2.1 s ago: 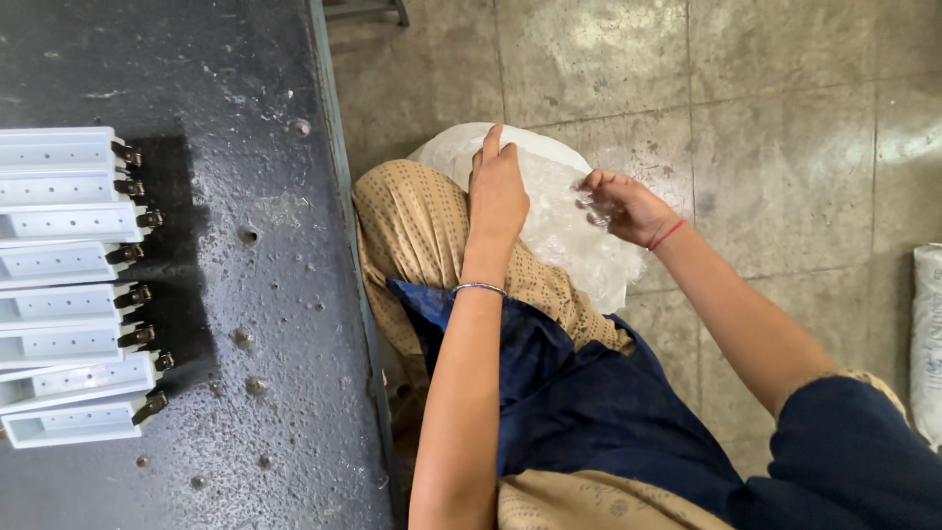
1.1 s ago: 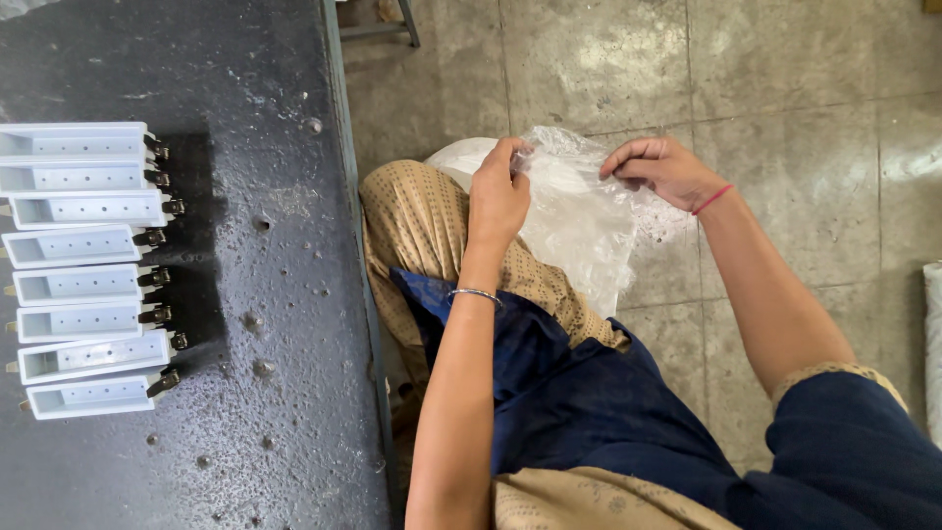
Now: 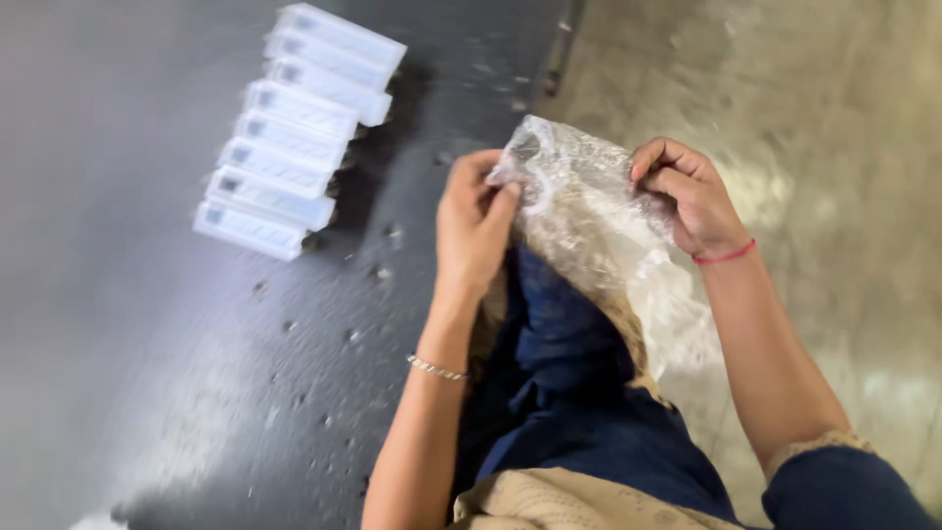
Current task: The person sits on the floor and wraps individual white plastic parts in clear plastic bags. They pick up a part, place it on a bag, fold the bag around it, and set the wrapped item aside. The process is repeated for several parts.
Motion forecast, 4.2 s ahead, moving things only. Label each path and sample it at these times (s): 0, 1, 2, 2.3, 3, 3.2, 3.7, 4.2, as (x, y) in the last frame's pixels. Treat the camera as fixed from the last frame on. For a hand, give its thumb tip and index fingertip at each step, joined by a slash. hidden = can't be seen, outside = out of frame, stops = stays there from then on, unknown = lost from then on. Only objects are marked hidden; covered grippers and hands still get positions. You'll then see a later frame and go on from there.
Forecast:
clear plastic bag: (589, 213) (83, 391) (166, 339) (183, 365) (236, 379) (236, 379) (205, 391) (204, 360)
white rectangular plastic part: (250, 231) (250, 231) (250, 231) (250, 231) (250, 231) (250, 231) (255, 215) (342, 308)
left hand: (518, 185)/(512, 159) (213, 350)/(149, 322) (305, 327)/(287, 289) (207, 360)/(134, 356) (166, 379)/(175, 381) (170, 381)/(174, 386) (239, 339)/(129, 354) (260, 326)/(228, 296)
right hand: (649, 185)/(641, 180) (224, 312)/(174, 283) (218, 332)/(139, 258) (208, 375)/(136, 277) (357, 367)/(266, 294) (360, 366)/(282, 283) (299, 222)/(299, 207) (374, 270)/(376, 270)

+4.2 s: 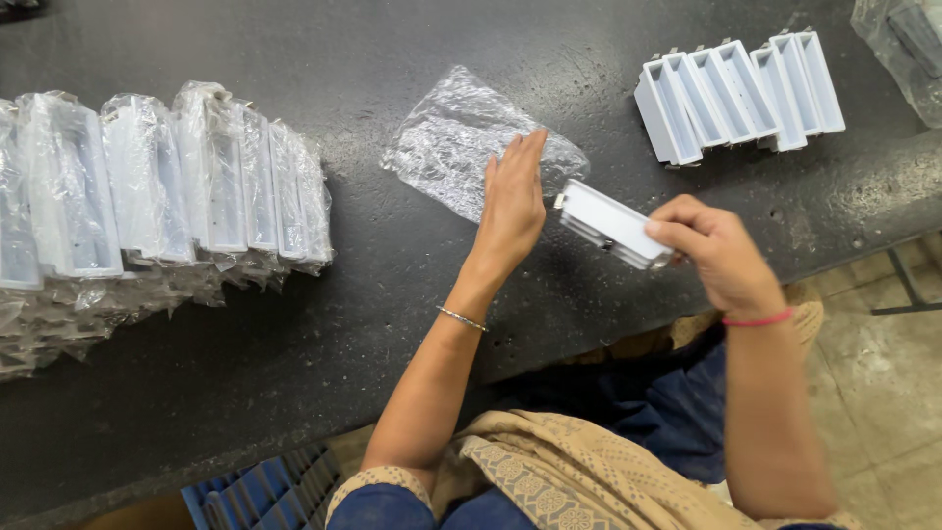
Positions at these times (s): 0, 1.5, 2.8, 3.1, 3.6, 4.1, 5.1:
clear plastic bag: (474, 147) (546, 161) (511, 160) (521, 159) (519, 181) (521, 186) (522, 204)
white rectangular plastic part: (612, 225) (496, 111) (504, 221) (516, 224) (518, 220) stops
left hand: (533, 172)/(542, 132) (494, 151)/(520, 96) (456, 138)/(450, 132) (457, 154)/(461, 136) (484, 166)/(471, 156) (456, 164)/(462, 163) (477, 190)/(478, 176)
right hand: (655, 228)/(650, 230) (585, 228)/(558, 205) (568, 157)/(570, 157) (580, 141)/(580, 132) (583, 162)/(575, 144) (583, 173)/(590, 162) (561, 198)/(570, 187)

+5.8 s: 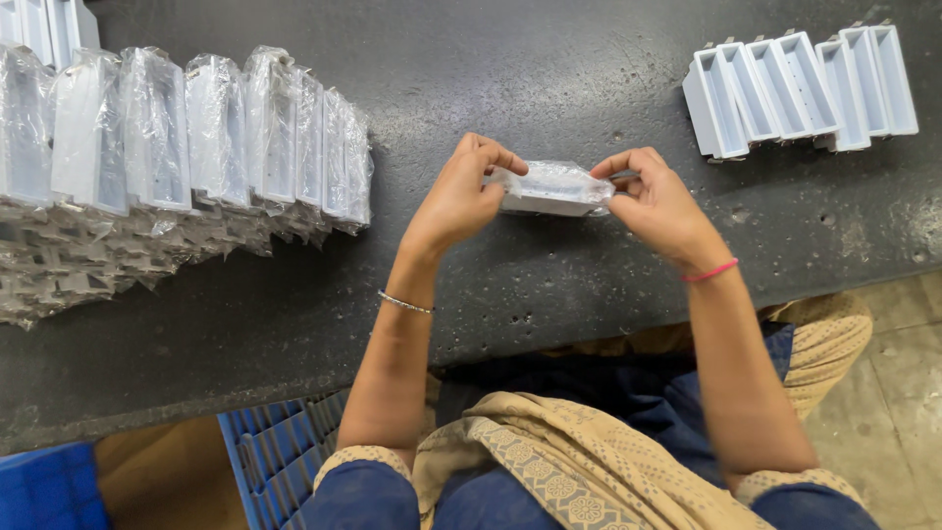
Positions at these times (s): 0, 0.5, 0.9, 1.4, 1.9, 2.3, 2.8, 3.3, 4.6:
left hand: (497, 185)/(522, 173) (516, 176)/(515, 156) (513, 174)/(516, 173) (522, 219)/(519, 189) (519, 215)/(528, 196) (520, 219)/(534, 192) (512, 214)/(522, 192) (507, 220)/(520, 200) (516, 216)/(523, 193)
right hand: (606, 196)/(597, 177) (598, 190)/(601, 182) (599, 195)/(598, 190) (584, 223)/(586, 191) (590, 215)/(572, 197) (589, 211)/(582, 198) (601, 202)/(587, 194) (595, 197)/(590, 194) (603, 213)/(597, 195)

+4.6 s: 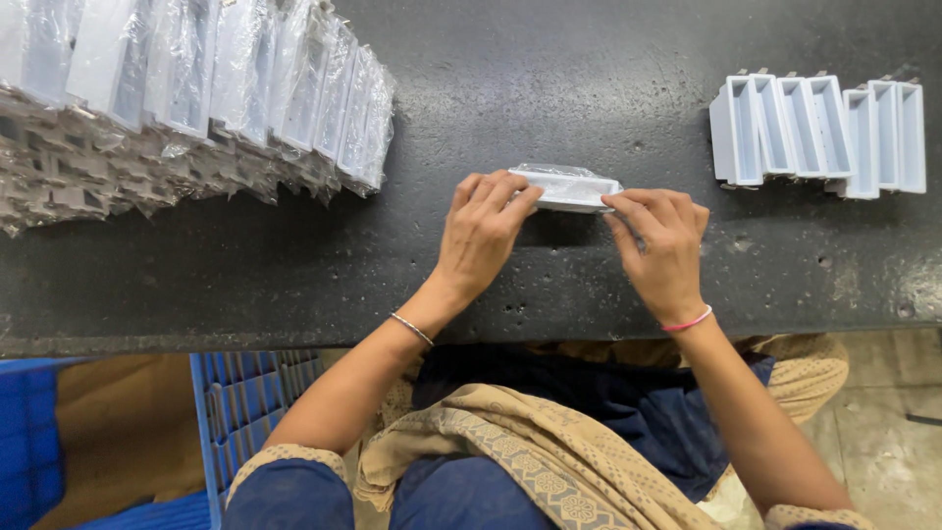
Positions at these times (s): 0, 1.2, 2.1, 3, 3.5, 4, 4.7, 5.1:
clear plastic bag: (565, 185) (582, 189) (565, 190) (577, 191) (571, 193) (577, 199) (574, 198) (572, 206)
left hand: (525, 206)/(537, 185) (558, 156)/(553, 147) (535, 179)/(535, 159) (550, 201)/(560, 170) (545, 174)/(545, 171) (538, 196)/(549, 189) (552, 196)/(553, 190) (520, 228)/(550, 197)
right hand: (610, 218)/(608, 199) (635, 210)/(631, 200) (597, 200)/(603, 180) (606, 194)/(611, 178) (613, 201)/(613, 190) (610, 219)/(603, 205) (598, 209)/(591, 193) (593, 241)/(587, 208)

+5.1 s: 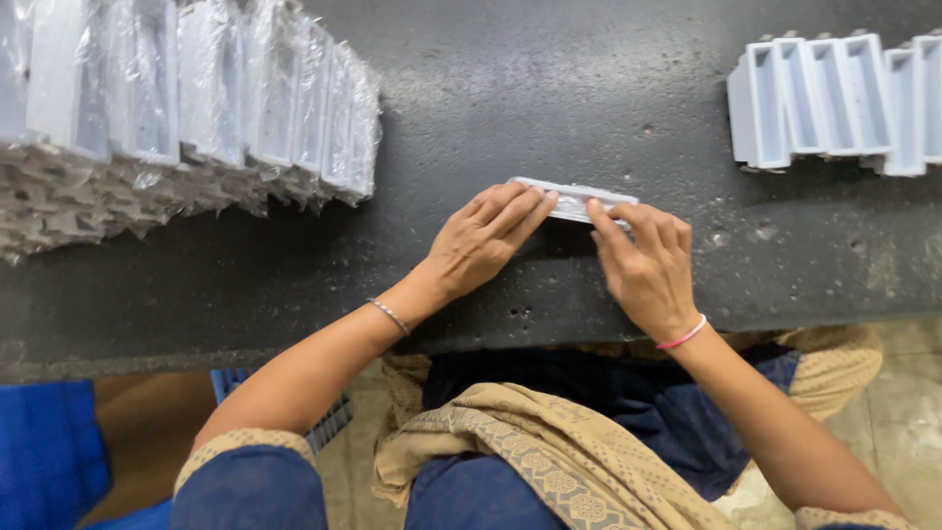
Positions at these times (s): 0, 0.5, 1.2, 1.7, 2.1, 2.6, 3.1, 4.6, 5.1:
clear plastic bag: (575, 200) (580, 185) (592, 154) (551, 187) (557, 188) (537, 157) (240, 169) hidden hidden
white rectangular plastic part: (575, 202) (581, 186) (593, 155) (551, 191) (557, 191) (538, 162) (244, 171) hidden hidden
clear plastic bag: hidden hidden hidden hidden hidden hidden hidden (691, 492) (701, 467)
left hand: (521, 227)/(551, 192) (541, 203)/(550, 187) (549, 163)/(551, 157) (511, 189)/(515, 163) (514, 200)/(524, 188) (534, 227)/(503, 177) (205, 212)/(240, 156) unknown
right hand: (600, 236)/(592, 203) (616, 210)/(611, 194) (642, 158)/(634, 153) (593, 189)/(591, 188) (589, 199)/(584, 196) (567, 192)/(566, 184) (490, 219)/(477, 184) (727, 468)/(716, 457) (742, 441)/(741, 446)

